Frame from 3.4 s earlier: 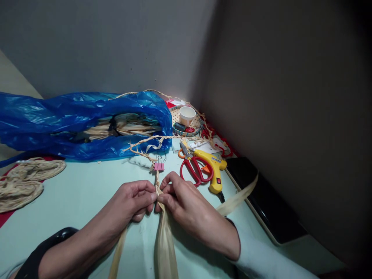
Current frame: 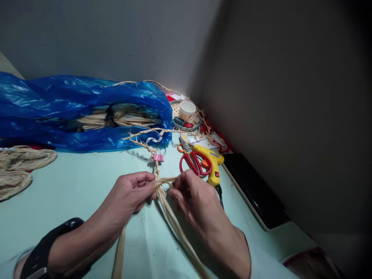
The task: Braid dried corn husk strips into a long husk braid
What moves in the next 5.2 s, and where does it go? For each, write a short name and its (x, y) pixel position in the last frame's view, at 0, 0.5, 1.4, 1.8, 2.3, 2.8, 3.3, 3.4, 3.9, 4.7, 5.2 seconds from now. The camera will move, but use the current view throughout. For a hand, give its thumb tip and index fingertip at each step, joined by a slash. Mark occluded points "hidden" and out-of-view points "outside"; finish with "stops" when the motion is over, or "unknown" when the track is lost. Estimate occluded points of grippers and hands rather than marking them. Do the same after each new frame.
corn husk braid with loose strands: (158, 181) (160, 183) (160, 184) (159, 184) (158, 184) (155, 185) (157, 186) (157, 186) (156, 186) (159, 188) (159, 189)
left hand: (167, 180)/(160, 188) (169, 186)/(163, 188) (164, 188)/(165, 189) (164, 184)/(164, 189) (164, 186)/(161, 189) (158, 186)/(155, 186) (156, 198)/(159, 207) (157, 201)/(159, 208) (150, 225)/(168, 201) (163, 193)/(162, 193) (167, 188)/(155, 197)
right hand: (175, 189)/(175, 191) (174, 190)/(166, 196) (166, 195)/(163, 206) (160, 212)/(151, 204) (156, 182)/(157, 204) (157, 187)/(155, 205) (159, 190)/(162, 208) (160, 191)/(166, 208) (159, 190)/(172, 207) (159, 190)/(158, 197) (162, 196)/(162, 199)

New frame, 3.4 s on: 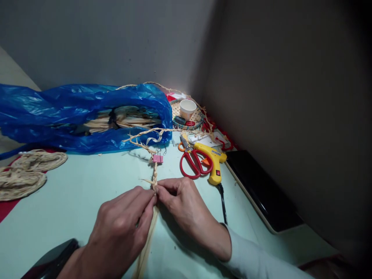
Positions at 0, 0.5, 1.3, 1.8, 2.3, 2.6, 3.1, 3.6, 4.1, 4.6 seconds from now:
corn husk braid with loose strands: (155, 184) (153, 185) (156, 186) (157, 188) (157, 186) (155, 188) (151, 191) (154, 189) stops
left hand: (153, 199)/(157, 207) (148, 223)/(165, 200) (160, 191)/(160, 191) (163, 187)/(153, 196) (162, 193)/(148, 203) (163, 192)/(148, 204) (158, 193)/(148, 200) (156, 195)/(147, 214) (154, 199)/(146, 220) (151, 210)/(156, 220)
right hand: (158, 190)/(163, 206) (156, 189)/(168, 206) (156, 188)/(155, 196) (159, 194)/(160, 197) (160, 198)/(160, 206) (159, 212)/(154, 206) (160, 191)/(159, 204) (155, 190)/(159, 211) (159, 192)/(162, 212) (162, 198)/(170, 209)

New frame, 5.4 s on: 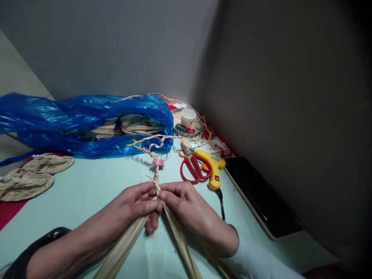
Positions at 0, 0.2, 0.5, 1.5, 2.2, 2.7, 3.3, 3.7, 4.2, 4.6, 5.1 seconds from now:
corn husk braid with loose strands: (158, 190) (157, 192) (156, 194) (153, 197) (155, 195) (155, 195) (157, 195) (156, 199) (154, 200) (153, 199) (153, 202)
left hand: (165, 199)/(164, 202) (162, 194)/(158, 206) (164, 199)/(158, 207) (161, 205)/(159, 210) (159, 205)/(149, 219) (148, 221)/(157, 221) (153, 205)/(150, 218) (159, 195)/(152, 207) (158, 202)/(154, 211) (156, 205)/(152, 210) (158, 208)/(154, 208)
right hand: (157, 194)/(159, 214) (159, 196)/(151, 214) (163, 201)/(165, 215) (160, 197)/(159, 200) (156, 199)/(155, 225) (157, 203)/(162, 224) (156, 200)/(149, 222) (158, 205)/(156, 226) (153, 228)/(149, 234) (148, 237)/(150, 241) (150, 212)/(149, 213)

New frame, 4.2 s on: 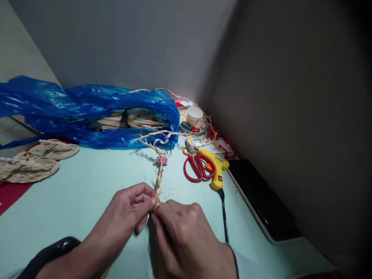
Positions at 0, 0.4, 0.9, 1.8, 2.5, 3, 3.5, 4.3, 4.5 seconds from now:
left hand: (162, 196)/(158, 204) (160, 198)/(156, 203) (163, 201)/(158, 201) (149, 253)/(166, 237) (164, 199)/(161, 210) (156, 202)/(154, 221) (157, 202)/(154, 219) (157, 202)/(147, 224) (157, 203)/(147, 225)
right hand: (157, 220)/(152, 225) (151, 229)/(152, 233) (155, 205)/(153, 205) (157, 201)/(149, 217) (156, 203)/(152, 227) (155, 229)/(153, 238) (156, 208)/(156, 221) (158, 196)/(156, 198) (159, 194)/(157, 199)

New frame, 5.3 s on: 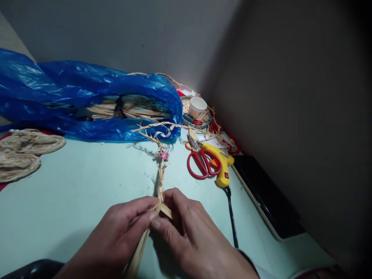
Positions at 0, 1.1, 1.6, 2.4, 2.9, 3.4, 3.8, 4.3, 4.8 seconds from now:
corn husk braid with loose strands: (160, 198) (160, 207) (163, 207) (155, 213) (155, 211) (160, 216) (163, 219) (159, 216) (153, 219)
left hand: (165, 209)/(169, 218) (160, 273)/(158, 275) (171, 211)/(160, 228) (165, 220)/(160, 231) (156, 230)/(159, 235) (142, 276)/(169, 246) (168, 240)/(159, 224) (168, 220)/(148, 244) (164, 226)/(162, 233)
right hand: (154, 218)/(159, 212) (156, 216)/(156, 228) (161, 215)/(161, 235) (168, 235)/(162, 220) (155, 216)/(149, 225) (165, 223)/(159, 252) (164, 221)/(150, 239) (167, 227)/(160, 245) (152, 260)/(147, 258)

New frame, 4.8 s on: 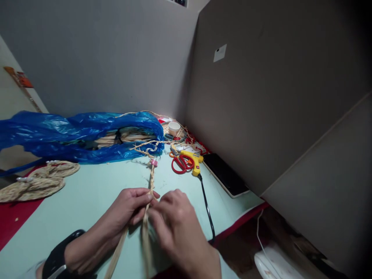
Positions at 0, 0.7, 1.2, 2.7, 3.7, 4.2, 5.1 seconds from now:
left hand: (158, 192)/(158, 202) (153, 196)/(147, 208) (151, 227)/(163, 218) (158, 197)/(151, 210) (156, 200)/(149, 203) (154, 213)/(151, 226) (160, 201)/(156, 215)
right hand: (153, 208)/(150, 211) (155, 195)/(159, 211) (155, 195)/(149, 206) (158, 225)/(147, 222) (149, 197)/(156, 214) (152, 200)/(151, 218) (161, 206)/(160, 218)

